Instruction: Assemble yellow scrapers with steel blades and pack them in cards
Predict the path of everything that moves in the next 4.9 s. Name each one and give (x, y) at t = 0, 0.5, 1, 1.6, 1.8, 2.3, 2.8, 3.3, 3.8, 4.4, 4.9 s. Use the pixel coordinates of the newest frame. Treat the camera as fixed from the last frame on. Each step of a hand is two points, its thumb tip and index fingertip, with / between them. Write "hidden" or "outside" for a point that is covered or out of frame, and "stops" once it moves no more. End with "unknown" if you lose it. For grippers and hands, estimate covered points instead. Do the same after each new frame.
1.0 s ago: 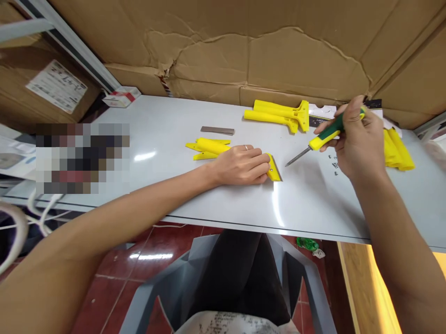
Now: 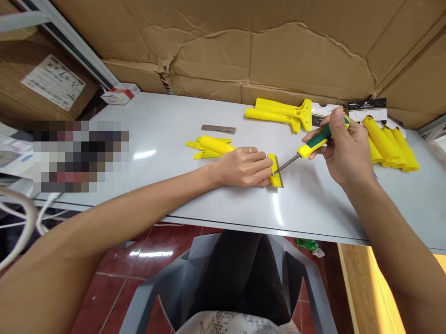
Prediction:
yellow scraper: (272, 170) (270, 167) (272, 164) (272, 163) (271, 164) (271, 161) (271, 162) (270, 159) (272, 162) (276, 161) (279, 164)
green and yellow screwdriver: (311, 146) (304, 147) (302, 148) (329, 154) (330, 167) (297, 167) (307, 161) (303, 167) (299, 174) (307, 162) (339, 131)
small screw: (273, 174) (273, 168) (274, 166) (288, 170) (288, 170) (283, 168) (280, 157) (272, 161) hidden hidden hidden
left hand: (273, 175)/(259, 173) (269, 169)/(258, 171) (271, 169)/(260, 170) (270, 167)/(259, 169) (271, 168)/(258, 169) (271, 166)/(258, 167) (271, 166)/(258, 170) (269, 162)/(260, 166) (271, 160)/(262, 164) (272, 163)/(270, 164) (274, 162)/(276, 166)
right hand: (334, 103)/(322, 124) (319, 112)/(313, 133) (315, 114)/(312, 135) (321, 122)/(326, 131) (299, 150)/(300, 151) (283, 173)/(281, 174) (286, 158)/(281, 160) (280, 163)/(274, 163) (290, 171)/(272, 170) (298, 166)/(281, 163) (334, 124)/(345, 104)

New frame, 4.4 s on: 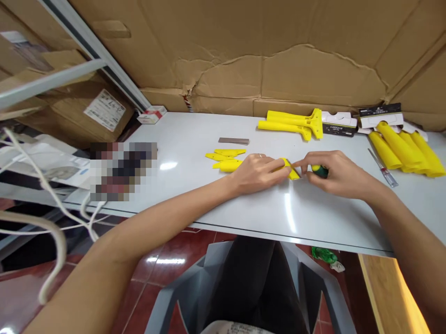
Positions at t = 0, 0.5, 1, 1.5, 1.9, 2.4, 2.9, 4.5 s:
yellow scraper: (289, 170) (292, 172) (290, 180) stops
green and yellow screwdriver: (320, 171) (350, 140) (354, 139) (324, 158) (324, 156) (316, 154) (310, 154) hidden
left hand: (285, 172)/(283, 172) (287, 171)/(289, 174) (289, 183)/(284, 185) stops
right hand: (311, 174)/(294, 172) (345, 134)/(353, 116) (372, 110)/(385, 112) (324, 135)/(337, 132) (317, 145)/(340, 128) (329, 148)/(339, 121) (316, 160)/(337, 121) unknown

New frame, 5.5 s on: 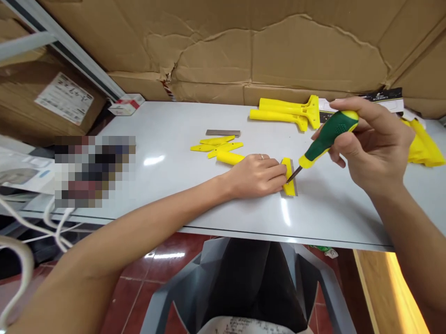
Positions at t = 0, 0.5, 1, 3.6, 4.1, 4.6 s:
green and yellow screwdriver: (318, 148) (318, 153) hidden (322, 157) (318, 153) (317, 152)

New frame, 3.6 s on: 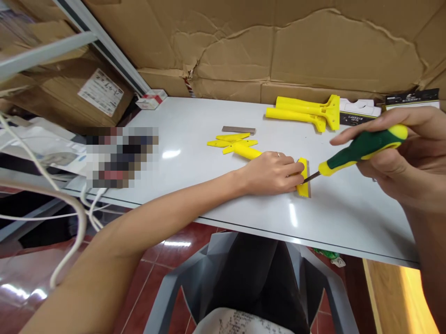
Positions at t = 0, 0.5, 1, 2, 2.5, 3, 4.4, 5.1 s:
yellow scraper: (301, 176) (297, 175) (293, 173) (306, 178) (271, 138) (280, 148) (269, 100) (269, 97)
green and yellow screwdriver: (347, 158) (344, 153) (342, 152) (339, 161) (329, 176) (333, 178) stops
small screw: (303, 183) hidden hidden hidden (296, 134) hidden (254, 77) (260, 76)
black and white packaging card: (358, 112) (358, 112) (358, 112) (358, 112) (358, 112) (359, 110) (359, 113) (323, 129)
left hand: (301, 181)/(293, 178) (299, 177)/(293, 181) (301, 180)/(291, 183) (305, 177)/(299, 178) (292, 103)/(283, 115) (285, 115)/(276, 124) (240, 96)/(238, 96) (248, 99)/(240, 103)
right hand: (363, 154)/(372, 122) (346, 141)/(368, 108) (353, 138)/(368, 104) (329, 133)/(328, 134) (323, 141)/(319, 145) (355, 128)/(348, 129) (380, 104)/(382, 115) (332, 140)/(340, 118)

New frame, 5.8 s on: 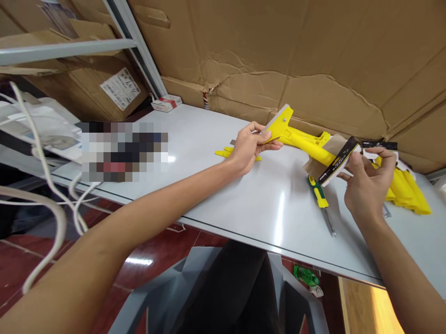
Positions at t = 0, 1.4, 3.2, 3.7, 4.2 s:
yellow scraper: (291, 136) (310, 141) (398, 181) (411, 184) (411, 184)
small screw: (285, 120) (295, 136) hidden hidden hidden
black and white packaging card: (334, 159) (319, 168) (380, 154) (391, 156) (391, 156)
left hand: (270, 134)/(262, 134) (293, 147)/(276, 145) (280, 156)/(282, 152) (255, 145)/(256, 141) (238, 158)/(241, 146)
right hand: (350, 155)/(366, 152) (334, 176)/(328, 143) (396, 168)/(397, 157) (357, 157)/(353, 149) (305, 184)/(306, 168)

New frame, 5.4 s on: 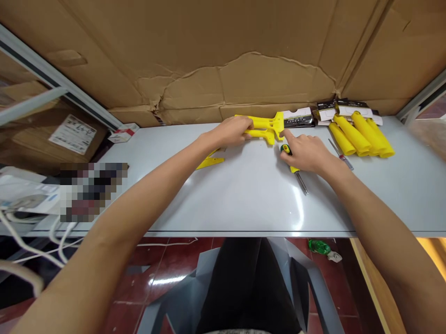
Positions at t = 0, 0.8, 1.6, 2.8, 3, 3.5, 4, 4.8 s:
yellow scraper body: (255, 134) (244, 166) (242, 155) (242, 155) (242, 155) (242, 166) (237, 156) (235, 163)
steel blade: hidden (206, 146) (214, 145) (232, 168) (234, 163) (256, 148) (252, 153) (250, 163)
left hand: (250, 137)/(252, 132) (243, 164)/(241, 160) (214, 143)/(217, 146) (247, 175)/(245, 176) (245, 169)/(244, 174) (232, 171)/(242, 162) (225, 163)/(235, 154) (233, 167)/(254, 153)
right hand: (284, 151)/(284, 138) (274, 151)/(274, 136) (279, 141)/(275, 136) (246, 165)/(255, 168) (249, 160)/(257, 165) (264, 141)/(276, 145) (256, 145)/(269, 145) (252, 152)/(266, 156)

